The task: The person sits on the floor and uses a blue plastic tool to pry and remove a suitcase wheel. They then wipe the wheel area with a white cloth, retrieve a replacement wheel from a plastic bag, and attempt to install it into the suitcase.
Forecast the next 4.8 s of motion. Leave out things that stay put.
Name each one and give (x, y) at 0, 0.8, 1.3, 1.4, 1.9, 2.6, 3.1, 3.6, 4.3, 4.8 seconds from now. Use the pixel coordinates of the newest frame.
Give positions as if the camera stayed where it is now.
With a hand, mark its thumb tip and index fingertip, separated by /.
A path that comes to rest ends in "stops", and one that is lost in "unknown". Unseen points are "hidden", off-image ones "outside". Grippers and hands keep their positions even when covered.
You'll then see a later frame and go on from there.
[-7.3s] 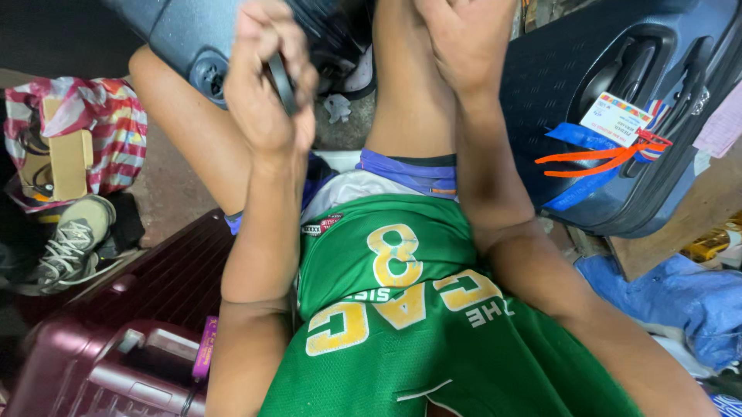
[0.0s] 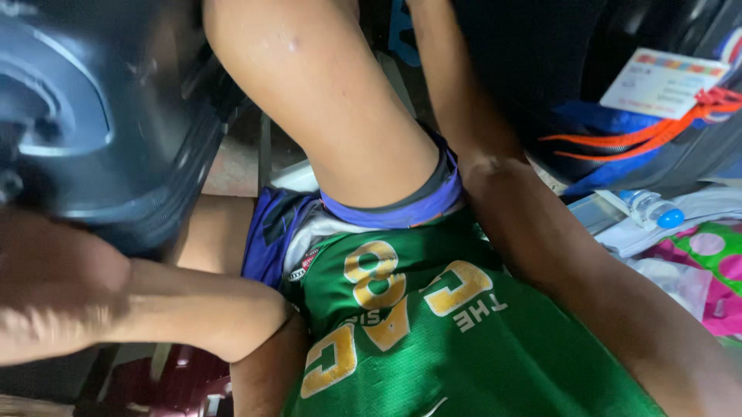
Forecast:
black suitcase wheel: hidden (33, 262) (319, 238) (322, 235) (300, 197) (313, 172) (311, 181) (325, 156) (304, 188) (313, 175)
clear plastic bag of parts: hidden hidden hidden (372, 159) (351, 166) (353, 159) (347, 171) (361, 149) (363, 143) (363, 140)
left hand: (44, 276)/(62, 276) (46, 240)/(54, 244) (334, 217)/(295, 155) (325, 207)/(324, 166) (286, 175)/(294, 164) (296, 153)/(296, 152) (307, 160)/(310, 154) (312, 142)/(316, 142) (323, 184)/(312, 169) (309, 156)/(310, 156)

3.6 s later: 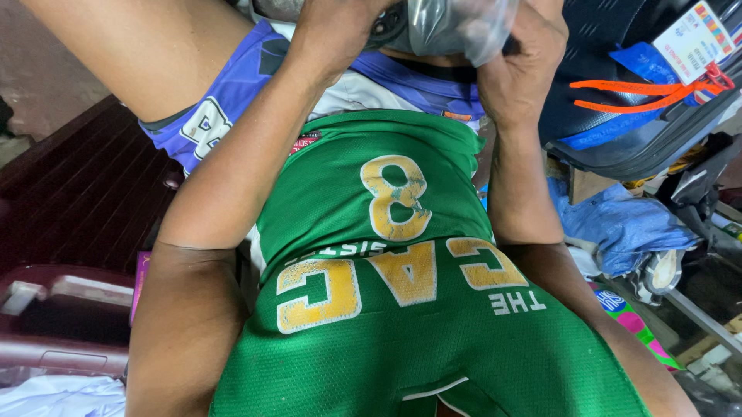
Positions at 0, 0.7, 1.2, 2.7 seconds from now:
black suitcase wheel: (386, 23) (372, 26) (366, 32) hidden
left hand: outside/(383, 2) (408, 29)/(392, 12) (386, 1)/(376, 8) unknown
right hand: (469, 29)/(478, 17) outside outside unknown

